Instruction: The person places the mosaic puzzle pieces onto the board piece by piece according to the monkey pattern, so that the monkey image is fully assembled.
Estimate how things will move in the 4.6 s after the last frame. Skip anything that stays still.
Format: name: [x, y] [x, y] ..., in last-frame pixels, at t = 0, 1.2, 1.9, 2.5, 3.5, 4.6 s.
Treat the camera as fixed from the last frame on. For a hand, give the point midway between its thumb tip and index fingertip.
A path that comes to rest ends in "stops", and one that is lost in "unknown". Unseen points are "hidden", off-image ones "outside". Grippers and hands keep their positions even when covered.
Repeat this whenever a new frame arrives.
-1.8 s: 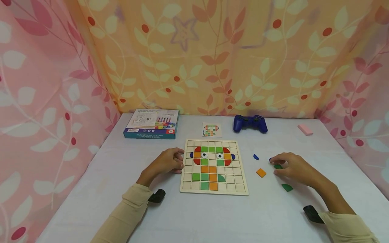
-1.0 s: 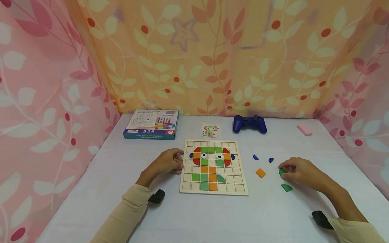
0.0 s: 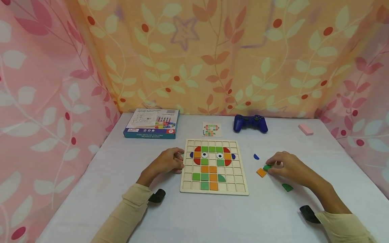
green quarter-circle puzzle piece: [267, 167] [206, 166] [197, 169] stops
right hand: [266, 170] [205, 169] [195, 170] [196, 170] [245, 169] [261, 175]

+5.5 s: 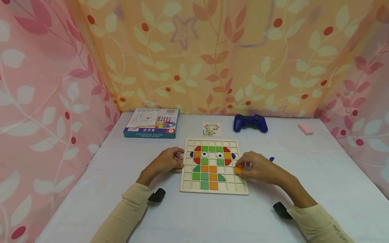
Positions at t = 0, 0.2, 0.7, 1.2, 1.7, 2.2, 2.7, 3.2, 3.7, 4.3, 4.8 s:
orange square puzzle piece: [239, 170] [231, 170] [212, 174] [199, 180] [196, 184] stops
right hand: [237, 172] [229, 172] [209, 177] [196, 183] [193, 186] [196, 186] [222, 181] [257, 180] [276, 186] [285, 189] [284, 186]

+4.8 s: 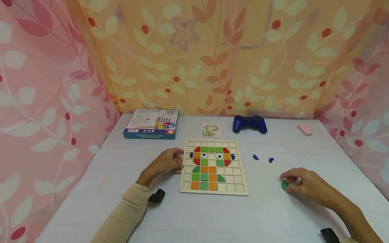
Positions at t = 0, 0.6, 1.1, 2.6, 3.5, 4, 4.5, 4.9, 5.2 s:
green quarter-circle puzzle piece: [284, 185] [282, 182] [263, 176] [196, 179] [187, 184] stops
right hand: [283, 186] [281, 185] [261, 179] [193, 182] [185, 187] [185, 187] [195, 174] [217, 160] [237, 153]

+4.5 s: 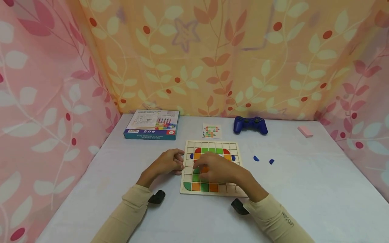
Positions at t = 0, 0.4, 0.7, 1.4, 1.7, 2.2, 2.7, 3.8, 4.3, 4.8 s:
blue semicircle puzzle piece: [271, 161] [271, 161] [271, 161] [271, 161] [270, 161] [270, 163] [269, 161] [268, 160] [261, 154] [240, 153]
right hand: [196, 175] [218, 161] [238, 154] [267, 159] [268, 160] [269, 161] [269, 163] [267, 163] [260, 158] [239, 155]

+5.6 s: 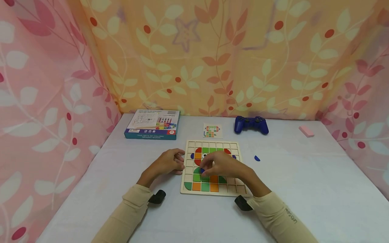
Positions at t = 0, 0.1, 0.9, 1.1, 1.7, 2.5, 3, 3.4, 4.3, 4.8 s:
blue semicircle puzzle piece: [202, 171] [198, 172] [188, 176] stops
right hand: [201, 174] [197, 176] [184, 179] [185, 178] [193, 172] [240, 163] [253, 163] [256, 160] [253, 155] [252, 157]

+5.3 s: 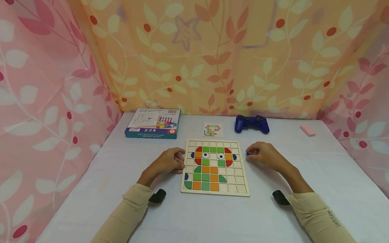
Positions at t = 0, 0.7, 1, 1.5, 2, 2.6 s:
blue semicircle puzzle piece: [248, 154] [221, 159] [209, 161] [193, 165] [189, 166] [187, 169]
right hand: [247, 157] [218, 162] [206, 164] [189, 168] [185, 169] unknown

